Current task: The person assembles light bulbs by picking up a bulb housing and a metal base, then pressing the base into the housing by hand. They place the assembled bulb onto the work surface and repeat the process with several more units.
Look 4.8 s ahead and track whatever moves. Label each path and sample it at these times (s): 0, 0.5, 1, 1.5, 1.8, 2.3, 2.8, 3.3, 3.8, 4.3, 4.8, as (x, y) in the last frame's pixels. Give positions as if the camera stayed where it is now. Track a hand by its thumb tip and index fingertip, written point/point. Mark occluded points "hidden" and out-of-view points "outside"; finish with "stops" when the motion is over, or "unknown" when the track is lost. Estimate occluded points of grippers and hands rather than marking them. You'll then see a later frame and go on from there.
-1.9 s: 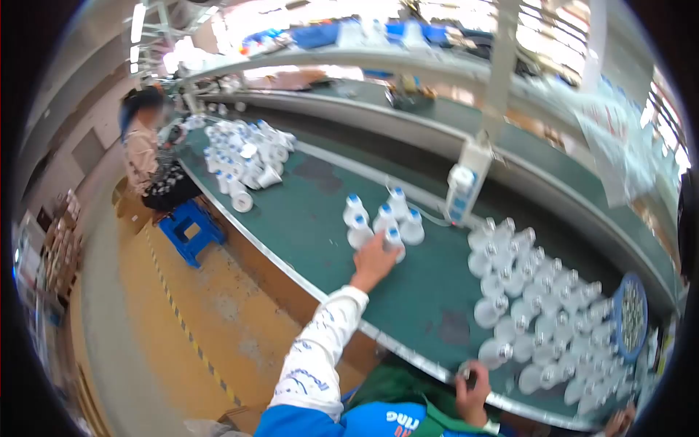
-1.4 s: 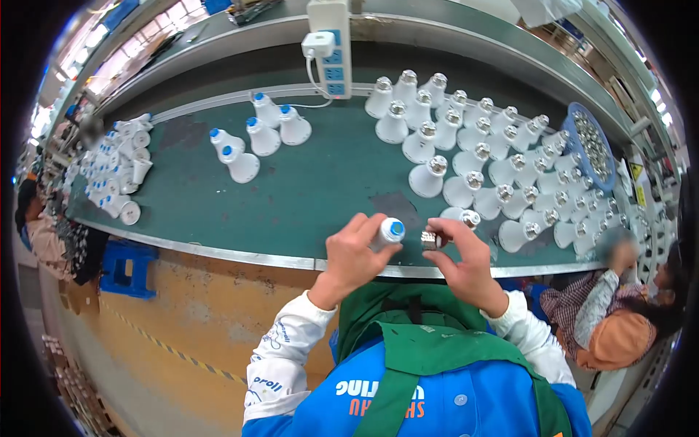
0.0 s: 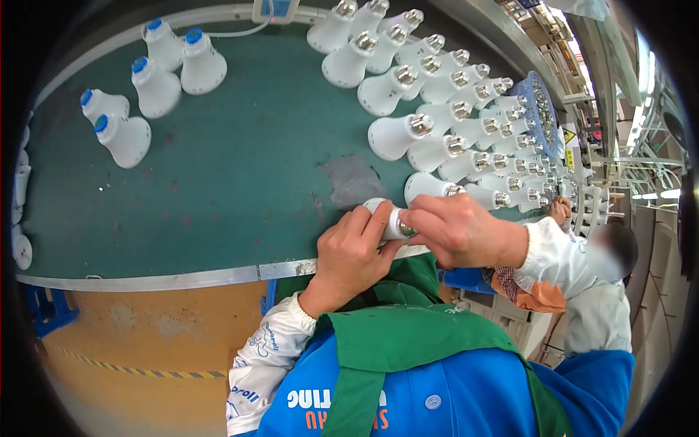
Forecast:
white bulb housing: (383, 219) (365, 177) (343, 104) stops
white bulb housing: (126, 140) (126, 140) (126, 140) (126, 140) (126, 140) (126, 135) (394, 219) (393, 216) (392, 217) (389, 213) (300, 86)
silver metal screw base: (406, 224) (389, 174) (364, 84) stops
silver metal screw base: hidden hidden hidden (388, 260) (432, 244) (419, 244) (452, 230) (421, 220) (412, 219) (408, 215) (301, 61)
left hand: (393, 240)/(388, 205) (389, 200)/(371, 163) (375, 145)/(348, 126) (366, 193)/(381, 189) (349, 185)/(342, 180) (135, 123)/(109, 132) (411, 237)/(408, 207) (412, 230)/(402, 203) (398, 236)/(396, 199) (401, 229)/(400, 199) (321, 86)/(292, 55)
right hand: (421, 234)/(417, 224) (445, 269)/(461, 238) (402, 247)/(408, 214) (393, 278)/(389, 249) (421, 257)/(427, 224) (423, 257)/(416, 223) (452, 239)/(462, 210) (438, 230)/(432, 208) (432, 234)/(421, 203) (430, 229)/(418, 204) (456, 280)/(466, 264)

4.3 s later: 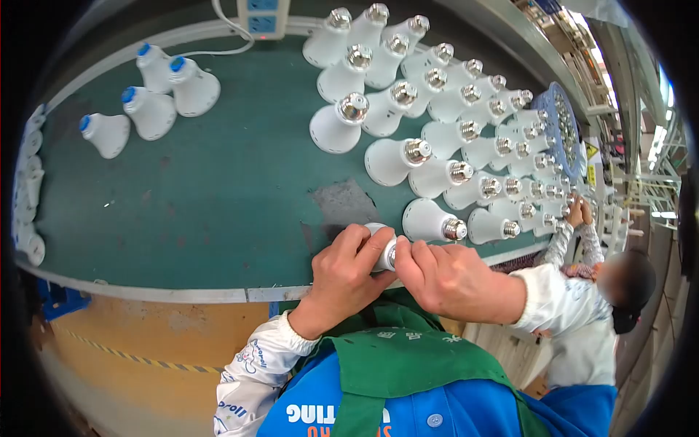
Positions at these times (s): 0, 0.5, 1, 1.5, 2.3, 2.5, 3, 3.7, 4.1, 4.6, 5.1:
white bulb housing: (380, 246) (279, 113) (298, 93) stops
white bulb housing: (194, 88) (194, 88) (194, 88) (194, 88) (392, 259) (398, 260) (398, 262) (394, 261) (391, 204) (384, 210) (384, 210)
white bulb housing: (151, 113) (151, 113) (151, 113) (151, 113) (151, 113) (151, 113) (151, 113) (151, 113) (151, 113) (145, 112) (187, 146)
silver metal screw base: (395, 253) (276, 88) (304, 69) stops
silver metal screw base: hidden hidden (331, 237) (428, 296) (458, 283) (451, 282) (419, 272) (411, 275) (410, 209) stops
left hand: (392, 262)/(390, 235) (301, 115)/(269, 81) (274, 166)/(332, 161) (244, 140)/(176, 121) (400, 279)/(406, 249) (404, 279)/(409, 251) (403, 276)/(403, 247) (400, 276)/(404, 249) (406, 228)/(394, 186) (158, 105)/(101, 131) (190, 132)/(171, 123)
right hand: (420, 268)/(407, 242) (445, 321)/(455, 308) (417, 311)/(434, 284) (417, 311)/(427, 281) (451, 294)/(463, 266) (452, 289)/(459, 266) (435, 283)/(426, 259) (426, 290)/(421, 268) (424, 324)/(430, 313) (492, 295)/(504, 287) (578, 204)/(584, 199)

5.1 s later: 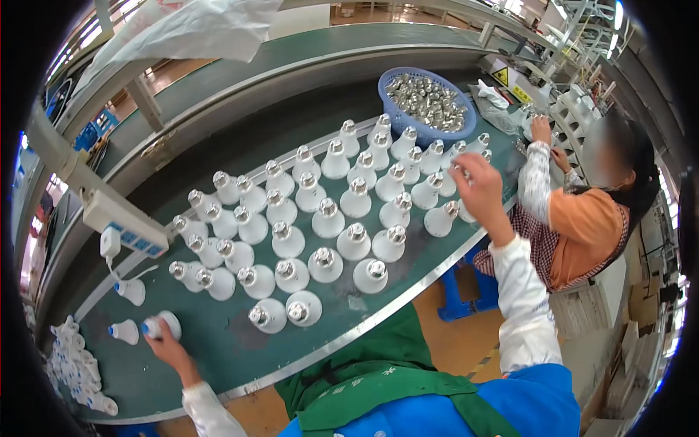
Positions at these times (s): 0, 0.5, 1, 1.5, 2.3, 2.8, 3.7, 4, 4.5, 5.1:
white bulb housing: (164, 327) (212, 346) stops
silver metal screw base: hidden hidden hidden hidden hidden (341, 379) (322, 398) (324, 392) (333, 387) (318, 392)
silver metal screw base: hidden hidden hidden hidden hidden (320, 370) (316, 379) (309, 395) (309, 393) (311, 407)
silver metal screw base: hidden hidden hidden hidden hidden (308, 373) (315, 394) (309, 408) (316, 409) (327, 411)
left hand: (158, 321)/(150, 318) (216, 347)/(198, 337) (218, 344)/(199, 339) (220, 346)/(183, 347) (270, 400)/(241, 396) (284, 351)/(313, 333) (295, 372)/(311, 364) (296, 379)/(316, 381) (324, 391)/(332, 390) (331, 428)/(338, 400)
right hand: (452, 172)/(455, 161) (409, 119)/(410, 98) (423, 111)/(414, 96) (430, 90)/(429, 72) (434, 72)/(434, 54) (329, 382)/(308, 377) (311, 407)/(299, 398) (315, 404)/(319, 392) (332, 409)/(335, 387) (327, 405)/(309, 392)

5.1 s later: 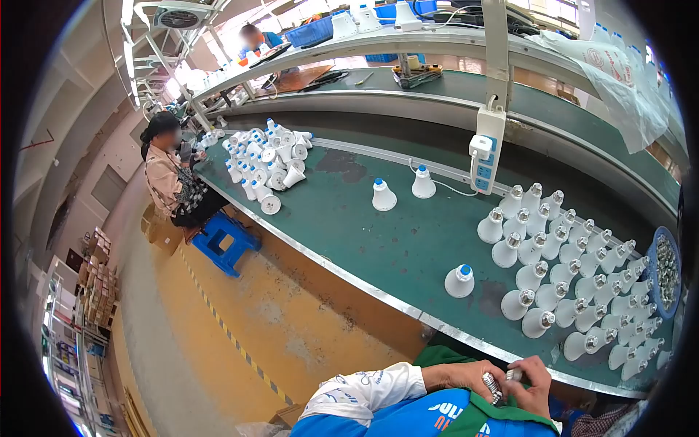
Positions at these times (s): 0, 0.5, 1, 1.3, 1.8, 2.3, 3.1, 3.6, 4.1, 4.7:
white bulb housing: (460, 281) (460, 281) (460, 281) (460, 281) (460, 281) (459, 281) (462, 285) (475, 264) stops
white bulb housing: (424, 184) (424, 184) (424, 184) (424, 184) (424, 184) (424, 184) (424, 184) (424, 184) (424, 184) (431, 201)
silver metal screw base: (513, 375) (516, 372) (496, 379) (504, 373) (494, 312) (469, 270) (465, 274) (475, 264) (485, 253) (485, 253)
silver metal screw base: (489, 380) (494, 369) (490, 358) (487, 351) (426, 280) (410, 267) (417, 260) (424, 279) (511, 286) (526, 318)
silver metal screw base: (495, 392) (471, 374) (470, 378) (466, 365) (416, 291) (409, 283) (413, 282) (414, 302) (417, 220) (416, 201)
left hand: (488, 404)/(505, 393) (492, 356)/(501, 353) (497, 358)/(504, 358) (483, 353)/(487, 346) (430, 284)/(429, 274) (419, 272)/(418, 264) (426, 273)/(425, 266) (419, 279)/(427, 266) (432, 220)/(427, 212) (434, 201)/(422, 186)
right hand: (502, 388)/(509, 369) (513, 378)/(516, 363) (496, 383)/(489, 370) (510, 372)/(499, 362) (494, 318)/(498, 303) (468, 276)/(466, 260) (471, 277)/(469, 269) (465, 274)/(456, 251) (511, 308)/(510, 286) (524, 339)/(530, 319)

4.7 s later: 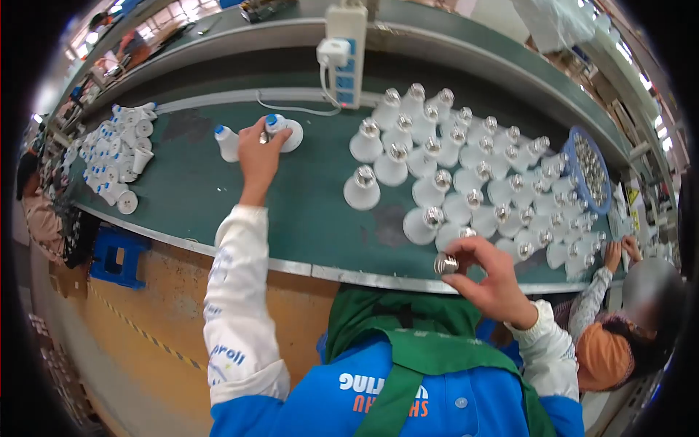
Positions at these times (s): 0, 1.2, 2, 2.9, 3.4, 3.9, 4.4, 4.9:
white bulb housing: (284, 132) (390, 252) (382, 253) (316, 166) stops
silver metal screw base: (446, 263) (393, 249) (391, 250) (313, 150) stops
silver metal screw base: (264, 138) hidden hidden (310, 204) (429, 288) stops
left hand: (287, 132)/(268, 118) (397, 264)/(386, 237) (396, 265)/(384, 237) (327, 197)/(318, 186) (441, 287)/(439, 262) (441, 290)/(439, 268) (442, 290)/(443, 273) (442, 291)/(443, 274)
right hand: (448, 278)/(450, 252) (412, 258)/(398, 245) (406, 258)/(407, 228) (465, 290)/(464, 276) (440, 298)/(441, 278) stops

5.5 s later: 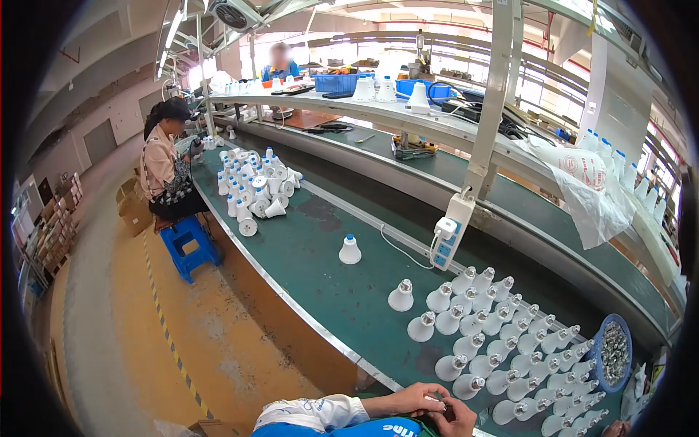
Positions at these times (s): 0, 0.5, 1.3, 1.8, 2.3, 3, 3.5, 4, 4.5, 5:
left hand: (443, 404)/(448, 400) (437, 400)/(445, 394) (434, 393)/(440, 383) (378, 288)/(372, 292) (354, 256)/(335, 243) (359, 249)/(346, 244) unknown

